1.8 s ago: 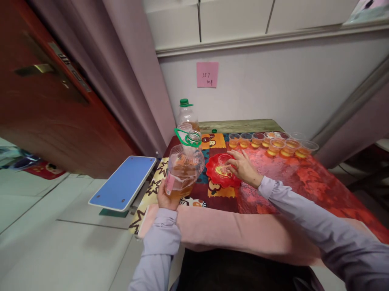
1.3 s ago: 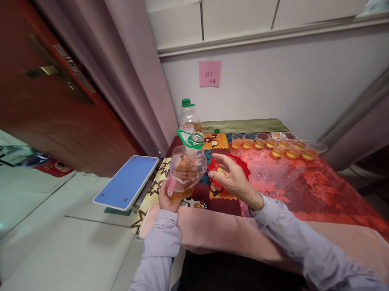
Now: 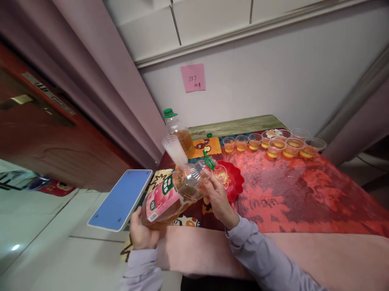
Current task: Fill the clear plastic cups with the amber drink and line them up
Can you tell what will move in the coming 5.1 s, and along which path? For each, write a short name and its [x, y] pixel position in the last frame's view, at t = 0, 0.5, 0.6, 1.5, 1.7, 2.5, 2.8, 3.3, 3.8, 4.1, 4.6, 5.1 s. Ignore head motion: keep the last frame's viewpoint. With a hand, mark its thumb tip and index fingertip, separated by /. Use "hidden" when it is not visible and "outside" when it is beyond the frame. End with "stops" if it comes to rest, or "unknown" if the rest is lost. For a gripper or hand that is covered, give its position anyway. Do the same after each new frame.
left hand: [142, 205]/[151, 195] [137, 204]/[146, 195] [137, 204]/[146, 195] [136, 198]/[145, 191] [136, 197]/[145, 191] [135, 195]/[142, 189] [135, 194]/[142, 188] [137, 194]/[144, 186] stops

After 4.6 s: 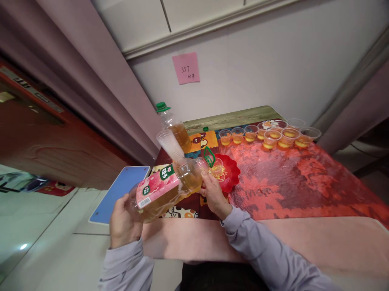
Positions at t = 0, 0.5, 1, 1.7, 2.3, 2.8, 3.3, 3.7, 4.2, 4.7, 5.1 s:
left hand: [133, 193]/[142, 183] [133, 192]/[142, 183] [133, 192]/[141, 182] [133, 192]/[141, 182] [134, 191]/[141, 181] [134, 191]/[141, 182] [140, 193]/[147, 186] [146, 195]/[155, 185] [147, 197]/[155, 188] stops
right hand: [202, 171]/[195, 171] [203, 170]/[195, 171] [203, 170]/[196, 171] [203, 170]/[195, 171] [203, 170]/[196, 171] [203, 170]/[196, 171] [200, 172]/[195, 167] [183, 176]/[183, 170] [192, 171]/[195, 153] [211, 175]/[216, 158] [211, 172]/[215, 159]

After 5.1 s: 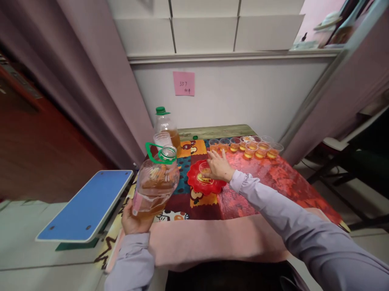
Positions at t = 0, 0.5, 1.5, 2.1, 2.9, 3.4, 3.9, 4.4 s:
clear plastic cup: [205, 171] [213, 156] [238, 152] hidden hidden hidden [239, 153] [239, 153]
clear plastic cup: hidden hidden hidden hidden [163, 140] [178, 131] [206, 173] [208, 171]
right hand: [202, 175]/[206, 164] [210, 157]/[216, 150] [234, 150]/[240, 147] [198, 152]/[196, 148] [167, 143]/[166, 145] [184, 134]/[183, 134] [210, 175]/[206, 171] [184, 184]/[189, 166]

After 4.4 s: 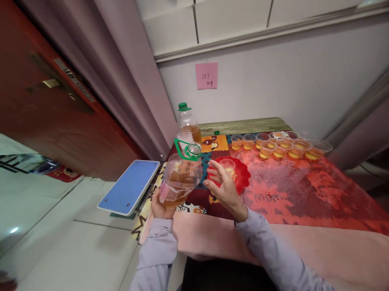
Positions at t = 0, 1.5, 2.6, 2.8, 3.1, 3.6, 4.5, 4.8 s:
left hand: [159, 187]/[165, 179] [154, 178]/[158, 174] [158, 172]/[162, 169] stops
right hand: [203, 180]/[209, 162] [215, 167]/[208, 166] [217, 165]/[210, 167] stops

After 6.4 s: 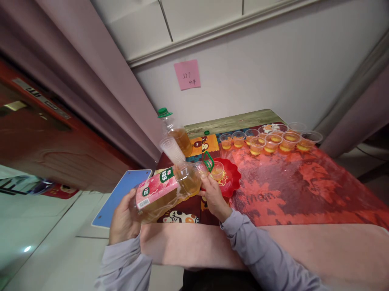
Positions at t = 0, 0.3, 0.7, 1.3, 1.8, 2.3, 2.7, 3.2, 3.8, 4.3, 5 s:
large drink bottle with pink label: [168, 191] [168, 191] [168, 191] [168, 190] [168, 190] [170, 190] [175, 186] [174, 185] [172, 183] stops
clear plastic cup: [218, 172] [218, 172] [218, 172] [218, 172] [218, 172] [218, 172] [218, 172] [218, 172] [218, 172] [215, 172] [240, 144]
left hand: [140, 188]/[145, 183] [140, 187]/[145, 184] [140, 187]/[146, 183] [140, 188]/[145, 183] [141, 187]/[145, 183] [142, 188]/[147, 184] [150, 189]/[156, 182] unknown
right hand: [201, 174]/[196, 174] [201, 173]/[197, 173] [201, 173]/[197, 173] [201, 173]/[196, 174] [201, 173]/[196, 174] [202, 173]/[197, 175] [199, 172]/[198, 169] [179, 192]/[183, 171] [214, 174]/[219, 158] [212, 177]/[214, 165] [232, 143]/[241, 137]

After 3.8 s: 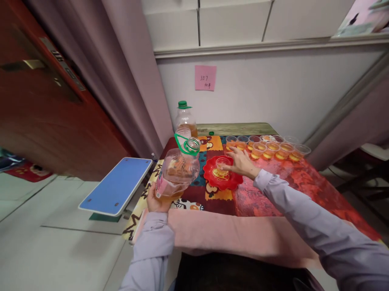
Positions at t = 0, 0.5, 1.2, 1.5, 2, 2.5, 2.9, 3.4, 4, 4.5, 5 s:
clear plastic cup: [222, 167] [221, 166] [245, 145] [243, 150] stops
clear plastic cup: hidden hidden hidden hidden hidden hidden [184, 136] [183, 135] [213, 147] [223, 168] [224, 165]
right hand: [220, 168]/[225, 155] [217, 170]/[220, 160] [239, 143]/[246, 140] [238, 147]/[245, 145] [238, 146]/[245, 145] [235, 139]/[241, 136] [191, 137]/[186, 134] [185, 137]/[186, 140] [220, 149]/[218, 151] [227, 169]/[223, 166] [203, 168]/[206, 153]

